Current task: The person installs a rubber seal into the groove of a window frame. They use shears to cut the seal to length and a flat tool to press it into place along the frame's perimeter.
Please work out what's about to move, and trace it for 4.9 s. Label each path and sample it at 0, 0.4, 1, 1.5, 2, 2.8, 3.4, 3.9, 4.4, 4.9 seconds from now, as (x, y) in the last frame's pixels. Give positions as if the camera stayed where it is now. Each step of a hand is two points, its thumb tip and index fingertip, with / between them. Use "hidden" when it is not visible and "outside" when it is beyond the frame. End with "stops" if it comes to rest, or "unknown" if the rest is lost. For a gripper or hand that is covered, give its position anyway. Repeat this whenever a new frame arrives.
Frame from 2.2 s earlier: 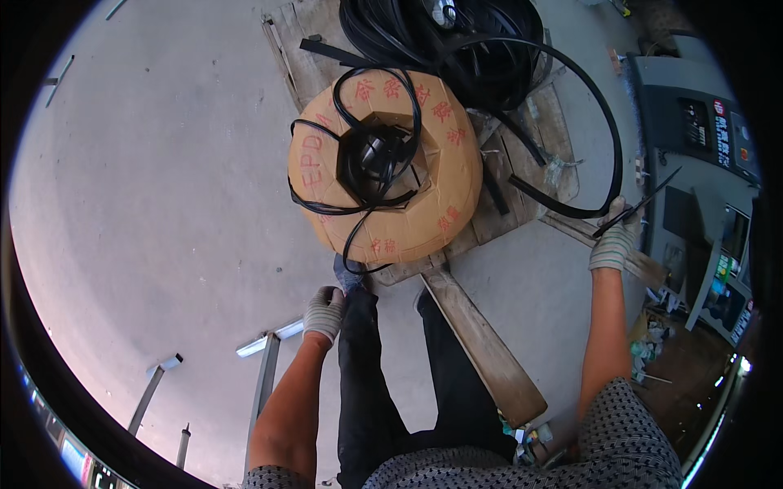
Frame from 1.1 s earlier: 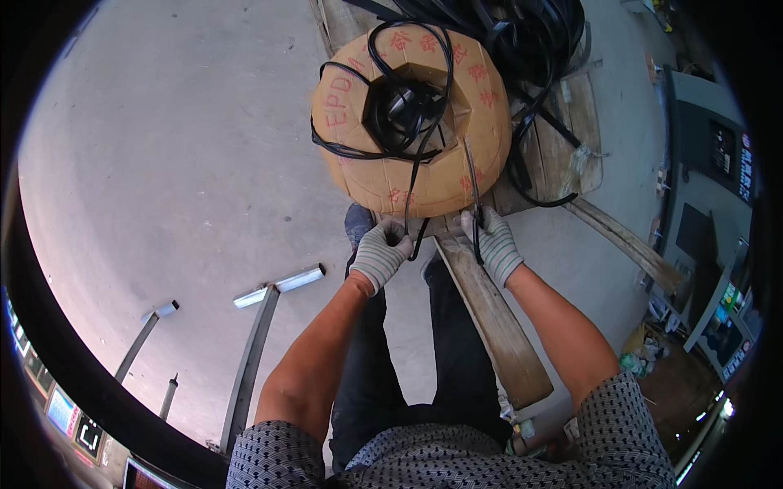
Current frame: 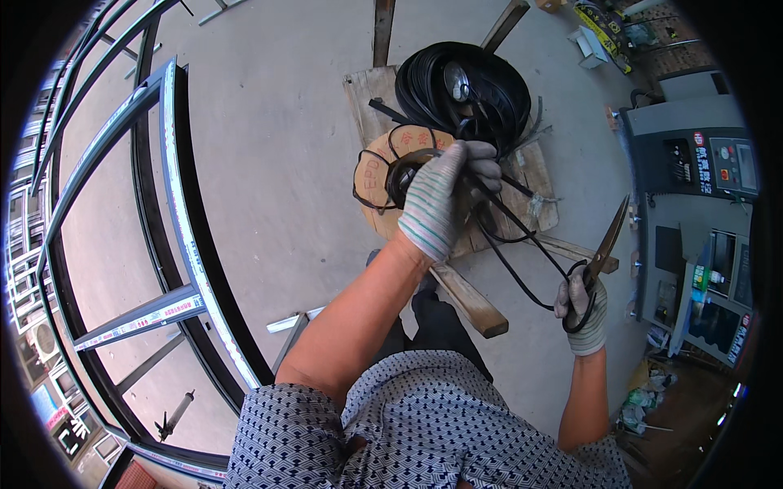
large metal shears: (596, 265) (674, 239) (688, 187) (518, 155) (525, 192) (314, 217) (458, 64) (582, 18) (264, 190) (445, 102)
thin black rubber seal strip: (508, 214) (430, 167) (475, 322) (456, 226) (410, 214) (275, 247) (272, 190) (293, 171) (246, 227) (280, 190)
left hand: (454, 141)/(489, 151) (89, 151)/(122, 108) unknown
right hand: (575, 275)/(574, 280) (659, 236)/(654, 236) (675, 173)/(670, 175) (504, 166)/(492, 158) (503, 188)/(514, 193) (304, 238)/(304, 230) (448, 79)/(458, 71) (577, 23)/(588, 17) (254, 221)/(270, 209) (449, 110)/(461, 101)

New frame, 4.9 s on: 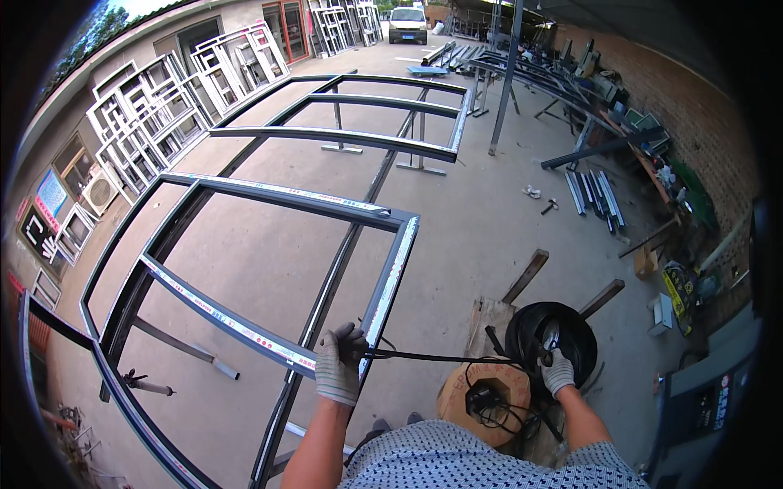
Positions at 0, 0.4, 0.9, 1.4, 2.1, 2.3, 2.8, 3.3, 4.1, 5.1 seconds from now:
large metal shears: (542, 353) (581, 343) (416, 355) (489, 355) (506, 358) (505, 358) (494, 351) (454, 352) (435, 357) (430, 393)
thin black rubber seal strip: (440, 358) (419, 374) (396, 362) (399, 367) (401, 374) (404, 376) (380, 360) (407, 388) (407, 385) (391, 379)
left hand: (324, 331)/(350, 326) (341, 325)/(370, 323) (371, 338)/(395, 333) (326, 352)/(349, 343) (332, 361)/(350, 352) (342, 365)/(354, 357) (371, 372)/(376, 362) (386, 390)/(389, 361) (401, 393)/(403, 387) (387, 388)/(385, 386)
right hand: (542, 359)/(551, 356) (576, 353)/(585, 352) (402, 364)/(406, 362) (481, 360)/(487, 361) (500, 368)/(507, 367) (500, 367)/(506, 368) (484, 360)/(489, 362) (429, 378)/(422, 372) (415, 378)/(416, 375) (432, 409)/(435, 409)

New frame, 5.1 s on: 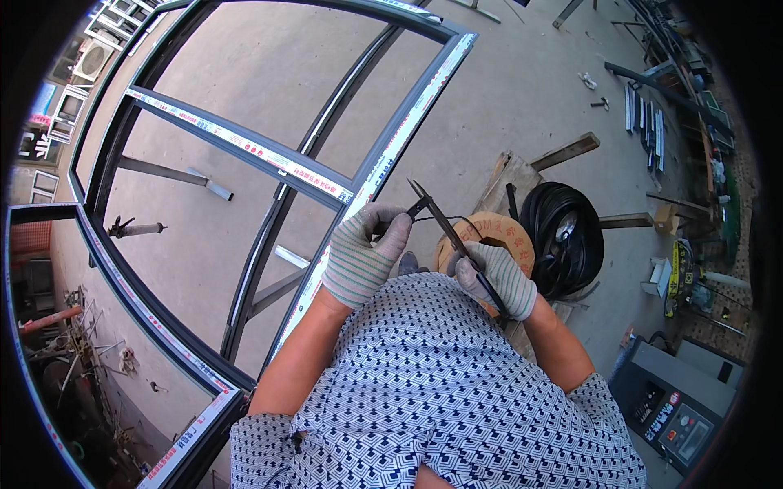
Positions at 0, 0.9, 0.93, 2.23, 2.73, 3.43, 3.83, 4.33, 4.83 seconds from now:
large metal shears: (455, 242) (490, 223) (492, 219) (419, 214) (398, 156) (398, 131) stops
thin black rubber seal strip: (414, 211) (421, 215) (423, 215) (373, 207) (308, 199) (288, 173) (285, 172) (286, 173) (291, 175)
left hand: (407, 223)/(402, 218) (419, 221)/(415, 222) (421, 221)/(419, 222) (361, 200)/(365, 196) (261, 175)/(266, 172) (229, 142)/(233, 144) (220, 142)/(223, 145) (220, 142)/(221, 147) (221, 143)/(228, 149)
right hand: (454, 264)/(455, 264) (481, 238)/(477, 259) (476, 236)/(473, 253) (404, 229)/(404, 224) (394, 170)/(395, 166) (401, 141)/(404, 128) (397, 140)/(397, 127) stops

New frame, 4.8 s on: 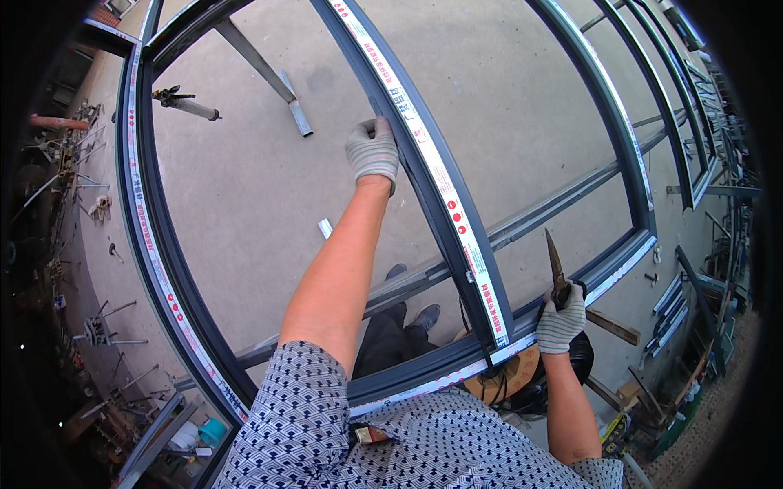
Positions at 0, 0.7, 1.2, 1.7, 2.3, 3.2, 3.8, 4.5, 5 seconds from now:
thin black rubber seal strip: (436, 226) (432, 215) (432, 209) (431, 212) (432, 214) (433, 206) (432, 211) (430, 206) (429, 204)
left hand: (381, 119)/(379, 127) (378, 105)/(380, 116) (374, 98)/(376, 110) (370, 96)/(376, 108) (385, 122)/(390, 134) (375, 102)/(378, 116) (384, 120)/(390, 132) stops

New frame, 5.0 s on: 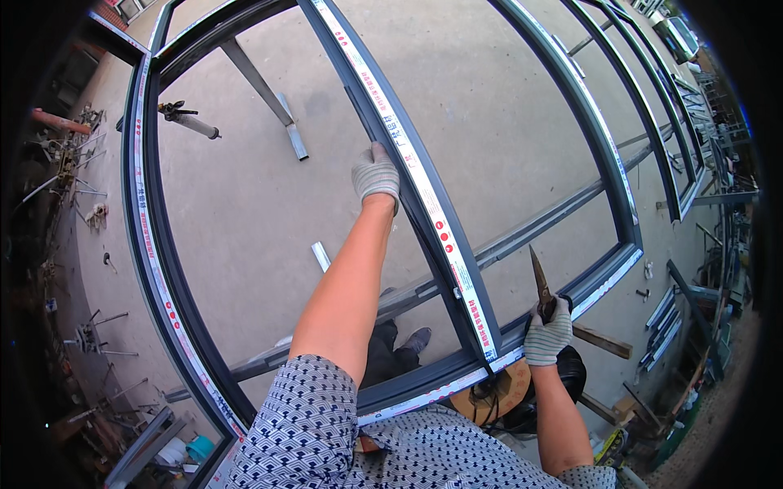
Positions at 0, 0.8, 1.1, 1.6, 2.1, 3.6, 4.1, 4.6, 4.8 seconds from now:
left hand: (377, 145)/(382, 157) (384, 160)/(389, 170) (380, 152)/(388, 165) (382, 154)/(391, 170) (382, 152)/(390, 166) (394, 181)/(398, 193) (394, 183)/(397, 190) (393, 175)/(394, 186) (390, 177)/(395, 188)

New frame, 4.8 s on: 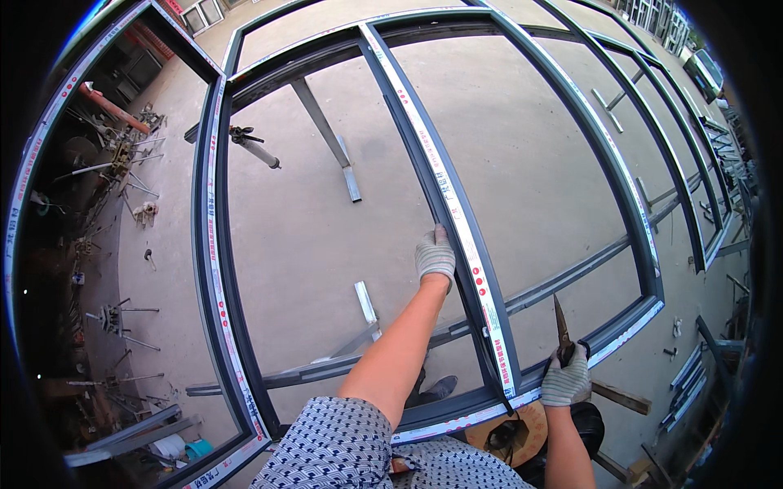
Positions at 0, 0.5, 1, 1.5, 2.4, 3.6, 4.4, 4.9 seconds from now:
large metal shears: (564, 340) (566, 344) (565, 345) (565, 346) (570, 355) (575, 365) (576, 365) (572, 359)
thin black rubber seal strip: (456, 269) (461, 275) (451, 260) (449, 249) (438, 216) (438, 205) stops
left hand: (438, 226)/(441, 237) (444, 237)/(448, 248) (430, 202)/(433, 210) (416, 167)/(419, 177) (400, 126)/(403, 135) (393, 111)/(395, 122) (393, 109)/(396, 119) (395, 116)/(399, 126)
right hand: (557, 354)/(570, 344) (559, 357)/(572, 346) (559, 357)/(571, 346) (559, 359)/(571, 348) (567, 365)/(573, 356) (563, 375)/(585, 363) (566, 373)/(586, 362) (566, 371)/(579, 358)

